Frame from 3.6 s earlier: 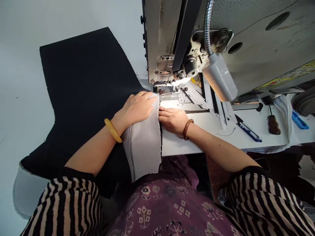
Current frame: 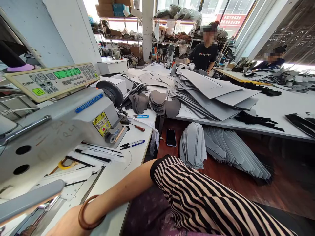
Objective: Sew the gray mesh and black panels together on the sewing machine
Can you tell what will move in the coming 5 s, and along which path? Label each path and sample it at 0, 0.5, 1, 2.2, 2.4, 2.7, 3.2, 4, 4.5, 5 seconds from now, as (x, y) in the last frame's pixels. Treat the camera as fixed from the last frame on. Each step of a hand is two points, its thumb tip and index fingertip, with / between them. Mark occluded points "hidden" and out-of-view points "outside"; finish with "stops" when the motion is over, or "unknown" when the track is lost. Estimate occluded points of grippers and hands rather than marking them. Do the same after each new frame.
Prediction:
short narrow white strip: hidden hidden hidden hidden hidden hidden hidden (119, 152) outside outside

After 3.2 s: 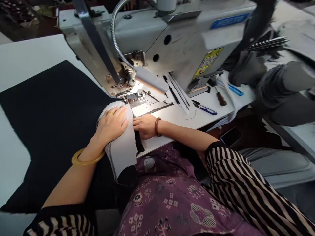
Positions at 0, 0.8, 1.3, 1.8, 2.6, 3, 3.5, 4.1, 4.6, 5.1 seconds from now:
black fabric panel with gray mesh edges: (62, 134) (60, 135) (68, 133) (71, 125) (71, 123) (71, 123) (68, 125) (70, 119) (73, 118) (72, 116)
short narrow white strip: hidden (188, 102) (145, 131) (137, 130) (138, 127) (138, 127) (138, 126) (134, 121) stops
left hand: (128, 118)/(127, 110) (128, 118)/(128, 109) (131, 120)/(129, 109) (125, 113)/(126, 110) (126, 114)/(129, 107) (127, 113)/(129, 107) (127, 111)/(128, 109) (131, 134)/(133, 125) (132, 135)/(134, 125) (134, 134)/(135, 124)
right hand: (138, 133)/(135, 132) (196, 96)/(192, 97) (141, 117)/(140, 119) (135, 118)/(133, 119) (135, 116)/(131, 117) (136, 117)/(131, 116) (135, 116)/(132, 114) (145, 144)/(142, 139) (141, 145)/(140, 146) (143, 144)/(141, 144)

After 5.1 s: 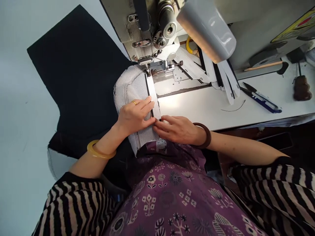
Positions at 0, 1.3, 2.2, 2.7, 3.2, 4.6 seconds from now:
black fabric panel with gray mesh edges: (86, 82) (82, 67) (83, 68) (79, 69) (82, 65) (84, 63)
short narrow white strip: (154, 97) (151, 84) (151, 84) (151, 81) stops
left hand: (151, 114)/(153, 103) (148, 89)/(148, 88) (150, 94)/(150, 98) (149, 85)/(147, 92) (147, 93)/(147, 94) (148, 84)/(147, 84)
right hand: (159, 128)/(157, 127) (153, 105)/(153, 106) (155, 103)/(153, 104) (153, 96)/(153, 97) (158, 98)/(157, 102) (156, 90)/(158, 92)

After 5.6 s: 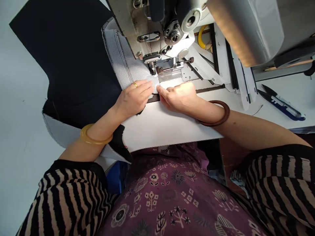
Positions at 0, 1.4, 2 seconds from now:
black fabric panel with gray mesh edges: (81, 59) (74, 50) (74, 59)
left hand: (145, 95)/(156, 91) (142, 82)/(152, 83) (101, 70)/(94, 55)
right hand: (163, 94)/(161, 91) (160, 92)/(159, 89) (119, 153)/(104, 135)

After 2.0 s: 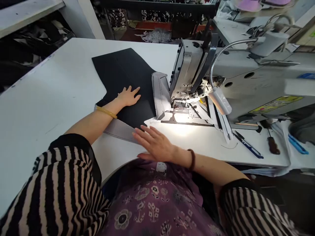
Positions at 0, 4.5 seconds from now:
black fabric panel with gray mesh edges: (128, 85) (126, 165)
left hand: (140, 95)/(138, 87) (180, 151)/(181, 134)
right hand: (139, 151)/(133, 134) (198, 197)/(193, 188)

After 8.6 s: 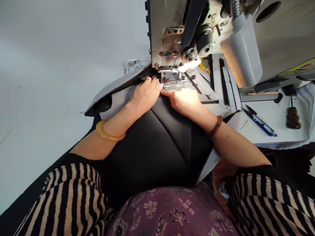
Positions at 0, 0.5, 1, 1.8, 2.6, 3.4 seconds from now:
black fabric panel with gray mesh edges: (150, 144) (150, 144) (150, 146) (146, 142) (141, 140) (141, 139)
long gray and black fabric strip: (123, 100) (125, 98) (125, 97) (131, 76) (147, 70) (130, 53)
left hand: (154, 87)/(157, 86) (154, 88)/(157, 87) (155, 88)/(157, 84) (136, 87)/(143, 84) (137, 77)/(144, 70) (137, 84)/(141, 78)

